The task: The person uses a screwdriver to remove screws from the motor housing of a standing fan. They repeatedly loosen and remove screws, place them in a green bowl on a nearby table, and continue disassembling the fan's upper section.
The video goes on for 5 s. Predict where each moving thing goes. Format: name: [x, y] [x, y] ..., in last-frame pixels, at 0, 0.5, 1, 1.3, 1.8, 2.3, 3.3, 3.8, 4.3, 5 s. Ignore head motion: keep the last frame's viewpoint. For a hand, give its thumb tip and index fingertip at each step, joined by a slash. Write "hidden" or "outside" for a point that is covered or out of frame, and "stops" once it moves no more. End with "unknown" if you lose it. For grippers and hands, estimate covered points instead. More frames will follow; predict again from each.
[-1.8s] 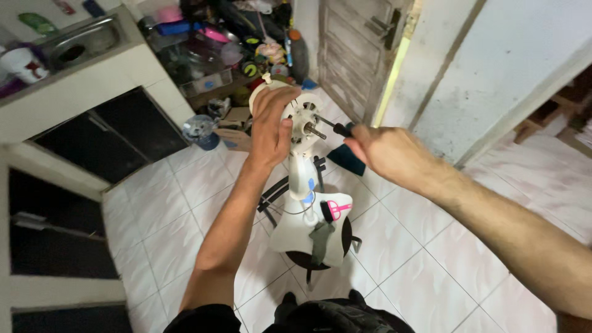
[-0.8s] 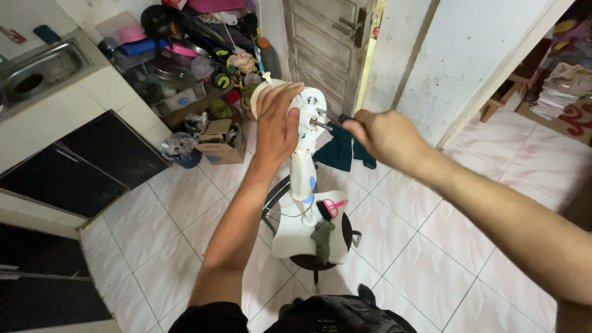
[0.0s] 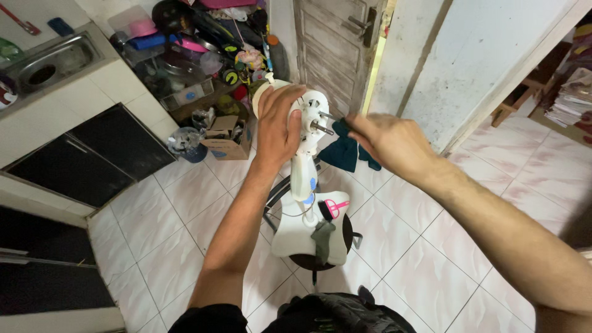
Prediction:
right hand: [352, 138]/[352, 121] [353, 136]/[351, 128] [370, 137]/[353, 123] [361, 119]/[353, 140] [350, 143]/[351, 119] [358, 138]/[354, 124] [356, 125]/[364, 121] [362, 120]/[365, 129] [367, 111]/[364, 141] [364, 122]/[364, 141]

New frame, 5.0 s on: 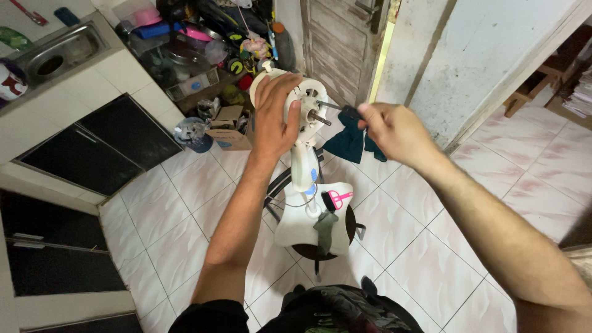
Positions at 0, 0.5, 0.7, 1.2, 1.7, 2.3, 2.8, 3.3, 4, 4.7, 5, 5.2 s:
right hand: [364, 110]/[365, 130] [362, 108]/[367, 120] [367, 133]/[349, 118] [358, 113]/[363, 118] [360, 105]/[363, 129] [358, 114]/[365, 131] [353, 119]/[365, 126] [343, 126]/[349, 109] [357, 121]/[371, 128] [352, 116]/[364, 125] [352, 128]/[349, 111] [351, 107]/[359, 125]

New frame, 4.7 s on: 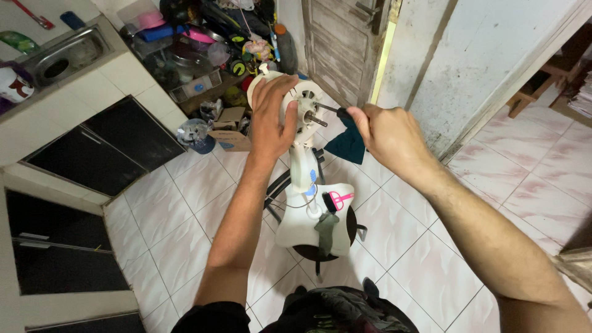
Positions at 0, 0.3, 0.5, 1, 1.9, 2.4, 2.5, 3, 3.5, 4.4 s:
black-handled screwdriver: [341, 112] [339, 112] [342, 113] [341, 112] [341, 109] [370, 114] [370, 115] [279, 162] [235, 164] [235, 162]
small metal screw: hidden hidden hidden hidden [314, 102] [307, 101] [307, 101] [307, 101] [305, 104] [359, 91]
left hand: [293, 102]/[294, 82] [293, 101]/[294, 82] [294, 101]/[295, 82] [293, 101]/[295, 81] [293, 101]/[293, 82] [282, 109]/[272, 76] [279, 128]/[277, 105] [281, 165]/[295, 159] [235, 170]/[251, 174] [232, 167]/[248, 174]
right hand: [353, 116]/[365, 125] [353, 128]/[350, 111] [352, 107]/[360, 125] [346, 124]/[352, 110] [346, 116]/[356, 109] [379, 122]/[379, 121] [385, 129]/[369, 137] [301, 184]/[295, 178] [311, 111]/[312, 102] [375, 100]/[367, 101]

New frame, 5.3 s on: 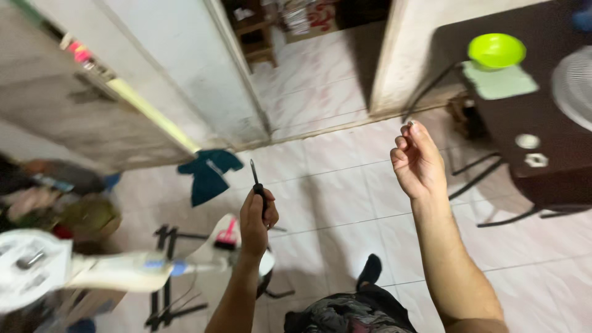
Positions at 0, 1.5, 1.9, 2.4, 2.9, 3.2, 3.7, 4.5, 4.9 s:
black-handled screwdriver: [258, 189] [469, 16] [471, 7] [450, 21] [369, 64] [299, 128] [150, 218] [10, 233] [12, 233]
small metal screw: [409, 123] hidden hidden [502, 33] hidden hidden hidden hidden hidden
left hand: [257, 195]/[271, 199] [469, 18]/[474, 27] [471, 10]/[477, 16] [452, 23]/[458, 30] [375, 65]/[368, 64] [308, 128]/[302, 125] [165, 272]/[162, 261] outside outside
right hand: [416, 128]/[413, 127] [520, 39]/[520, 37] [497, 38]/[495, 37] [513, 20]/[513, 21] [388, 64]/[382, 68] [316, 131]/[305, 136] [172, 215]/[174, 220] [34, 228]/[35, 225] [35, 233]/[27, 223]

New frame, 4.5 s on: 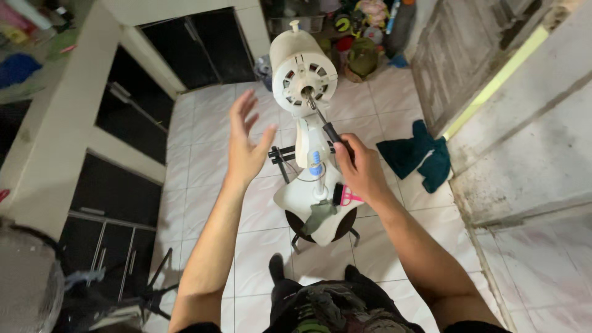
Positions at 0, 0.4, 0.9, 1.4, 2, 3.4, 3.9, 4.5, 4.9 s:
black-handled screwdriver: [329, 130] [330, 133] [336, 136] [334, 135] [338, 136] [347, 118] [346, 117] [338, 115] [358, 127]
left hand: [275, 127]/[248, 94] [314, 106]/[298, 45] [323, 108]/[312, 54] [321, 112]/[310, 57] [323, 112]/[311, 57] [321, 100]/[316, 55] [323, 100]/[319, 53] [321, 98]/[319, 50] [320, 117]/[279, 53]
right hand: [335, 146]/[338, 141] [331, 149]/[339, 139] [334, 153]/[344, 147] [335, 152]/[339, 153] [337, 151]/[342, 155] [345, 130]/[364, 132] [347, 119]/[357, 129] [342, 130]/[349, 116] [366, 123]/[359, 141]

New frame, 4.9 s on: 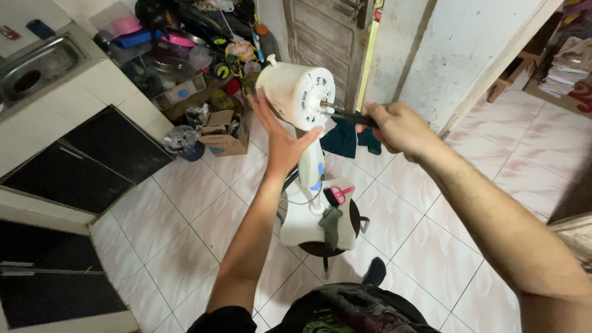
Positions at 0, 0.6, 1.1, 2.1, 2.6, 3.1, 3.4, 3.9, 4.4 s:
black-handled screwdriver: [357, 117] [349, 117] [347, 118] [343, 121] [337, 118] [341, 120] [337, 118] stops
left hand: [320, 128]/[257, 92] [315, 122]/[257, 81] [314, 123]/[261, 80] [308, 127]/[252, 86] [310, 125]/[257, 84] stops
right hand: [365, 109]/[362, 129] [355, 111]/[358, 130] [353, 116]/[357, 123] [345, 137]/[343, 121] [341, 122]/[350, 124] [348, 123]/[360, 128] [341, 128]/[351, 117] [343, 130]/[343, 115] [347, 130]/[345, 119]

